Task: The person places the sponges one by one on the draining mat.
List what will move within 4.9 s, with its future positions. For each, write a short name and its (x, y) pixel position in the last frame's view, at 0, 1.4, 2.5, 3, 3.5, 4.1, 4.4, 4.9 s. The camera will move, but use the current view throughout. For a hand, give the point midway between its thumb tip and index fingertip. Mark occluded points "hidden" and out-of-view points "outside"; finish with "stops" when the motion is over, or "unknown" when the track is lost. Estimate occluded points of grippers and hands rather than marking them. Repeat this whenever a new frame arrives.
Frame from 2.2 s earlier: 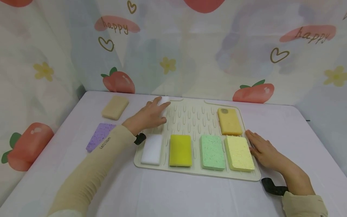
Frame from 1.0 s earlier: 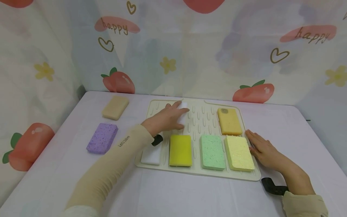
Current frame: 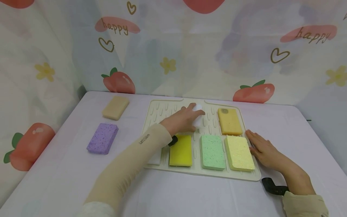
white sponge: (196, 115) (210, 120) stops
left hand: (206, 122) (219, 126) (210, 117) (195, 116) (179, 114) (159, 111) (152, 109) (141, 106)

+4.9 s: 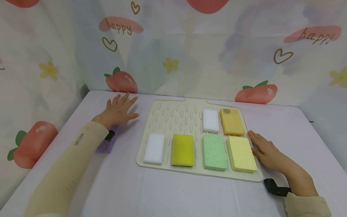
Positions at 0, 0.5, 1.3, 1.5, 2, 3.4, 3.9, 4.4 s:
beige sponge: (118, 106) (118, 106) (118, 106) (120, 105) (125, 104) (148, 109) (156, 111) (163, 112)
left hand: (144, 105) (139, 106) (133, 104) (135, 103) (140, 105) (162, 112) (170, 113) (177, 115)

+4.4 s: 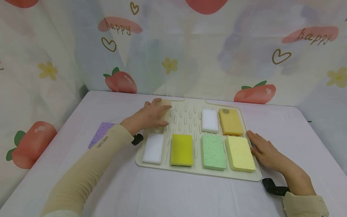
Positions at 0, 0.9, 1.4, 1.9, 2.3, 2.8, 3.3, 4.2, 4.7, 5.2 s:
beige sponge: (162, 112) (174, 115) (181, 117) (181, 119) stops
left hand: (176, 115) (189, 118) (196, 119) (196, 122) (195, 121) (189, 120) (174, 119) (149, 125) (136, 127) (127, 130)

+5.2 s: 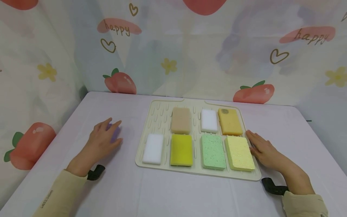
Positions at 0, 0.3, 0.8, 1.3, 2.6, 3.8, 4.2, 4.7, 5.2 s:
purple sponge: (105, 136) (105, 136) (106, 136) (108, 134) (131, 122) (152, 119) (156, 117) (159, 117) hidden
left hand: (127, 131) (122, 132) (122, 132) (125, 130) (145, 119) (165, 112) (170, 110) (173, 110) unknown

